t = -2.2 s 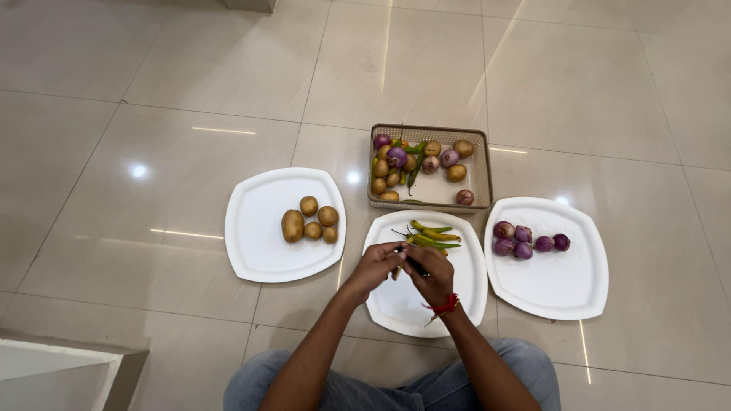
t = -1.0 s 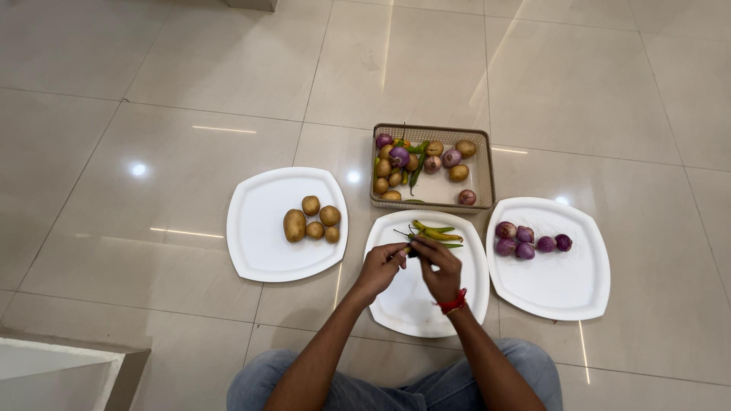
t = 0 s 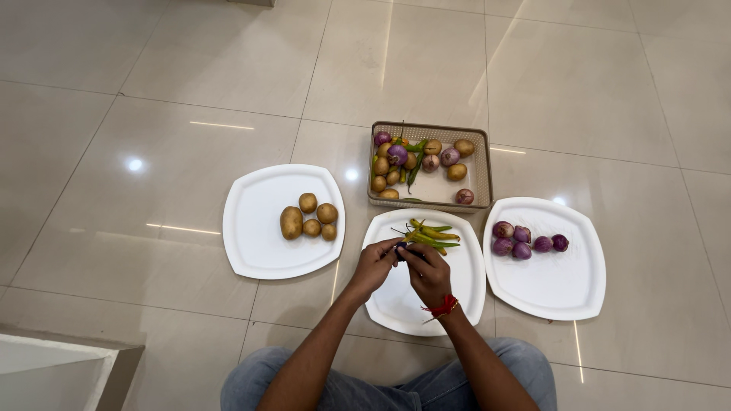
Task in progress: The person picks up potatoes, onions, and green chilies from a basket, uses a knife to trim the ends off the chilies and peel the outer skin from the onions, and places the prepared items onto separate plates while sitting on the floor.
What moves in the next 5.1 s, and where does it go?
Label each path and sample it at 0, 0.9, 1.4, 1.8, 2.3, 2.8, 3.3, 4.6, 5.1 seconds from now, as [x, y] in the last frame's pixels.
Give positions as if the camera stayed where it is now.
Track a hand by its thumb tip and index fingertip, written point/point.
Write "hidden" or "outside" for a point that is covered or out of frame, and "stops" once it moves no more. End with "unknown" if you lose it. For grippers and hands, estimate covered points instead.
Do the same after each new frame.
yellow-green chili: [407, 239] [401, 259] [405, 263] [403, 265] [401, 263] [413, 263] [423, 250] [409, 231] [408, 231]
left hand: [398, 249]/[408, 238] [404, 250]/[412, 238] [404, 260]/[413, 238] [403, 259]/[412, 236] [402, 258]/[412, 233] [409, 252]/[410, 246] [398, 250]/[393, 234] [401, 253]/[414, 243] [401, 246]/[410, 239]
right hand: [412, 258]/[403, 247] [415, 251]/[409, 240] [420, 249]/[415, 236] [419, 249]/[414, 237] [417, 251]/[411, 239] stops

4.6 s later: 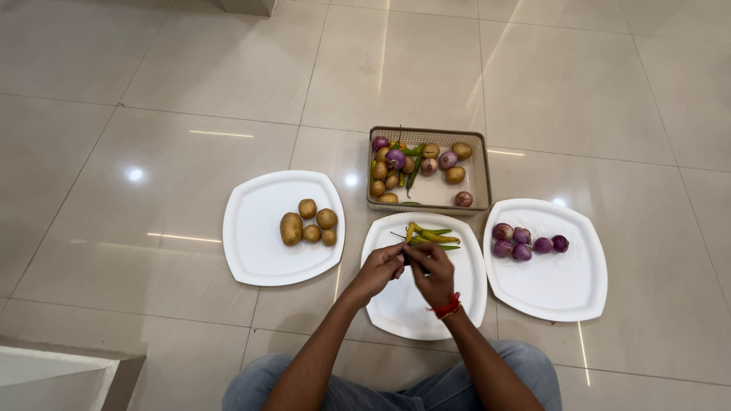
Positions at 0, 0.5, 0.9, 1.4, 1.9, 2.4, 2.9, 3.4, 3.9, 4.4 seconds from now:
yellow-green chili: [409, 235] [408, 235] [409, 238] [407, 251] [407, 249] [405, 249] [405, 251] [408, 255] [402, 241] [406, 248]
left hand: [401, 257]/[414, 247] [401, 250]/[410, 243] [401, 254]/[412, 247] [403, 258]/[410, 246] [401, 256]/[409, 247] [403, 254]/[414, 242] [403, 254]/[414, 246] [397, 249]/[409, 251] [396, 248]/[399, 246] [402, 254]/[409, 250]
right hand: [411, 258]/[406, 246] [409, 256]/[408, 245] [411, 256]/[411, 245] [418, 250]/[415, 239] [417, 253]/[414, 243] [414, 258]/[408, 250] [415, 255]/[409, 244] [411, 256]/[412, 246] [422, 247]/[424, 239] [419, 254]/[413, 241]

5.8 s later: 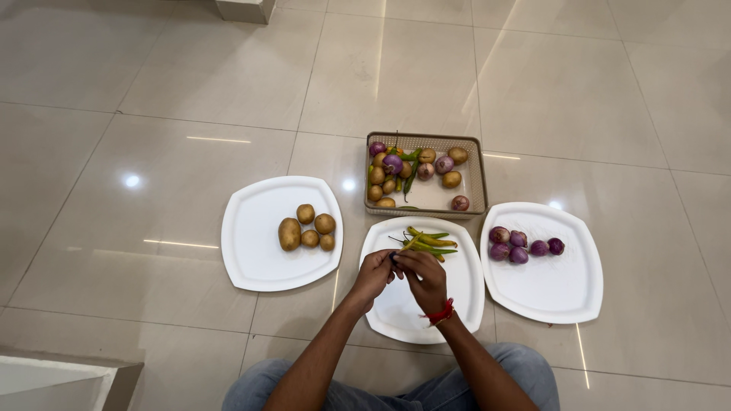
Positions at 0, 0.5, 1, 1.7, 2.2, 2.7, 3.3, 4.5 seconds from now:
yellow-green chili: [407, 245] [403, 242] [401, 258] [401, 259] [407, 260] [397, 261] [408, 251] [415, 261]
small dark blue scrubber: [399, 260] [399, 260] [412, 255] [410, 258] [418, 255] [414, 258] [405, 263] [413, 265]
left hand: [393, 254]/[409, 257] [392, 256]/[401, 243] [395, 261]/[408, 250] [401, 258]/[412, 251] [401, 263]/[413, 255] [394, 261]/[407, 250] [397, 264]/[409, 244] [399, 252]/[408, 255]
right hand: [405, 265]/[400, 254] [408, 263]/[402, 252] [415, 254]/[410, 245] [413, 259]/[408, 250] [419, 255]/[416, 246] [414, 258]/[412, 249] [407, 267]/[402, 260] [409, 260]/[410, 250]

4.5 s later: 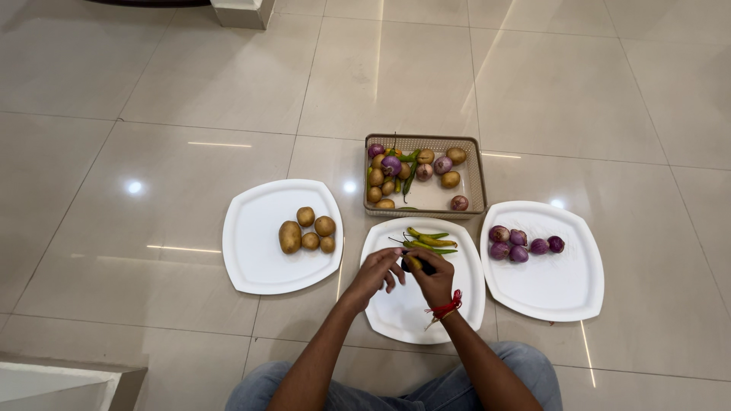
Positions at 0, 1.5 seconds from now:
yellow-green chili: [413, 261] [410, 245]

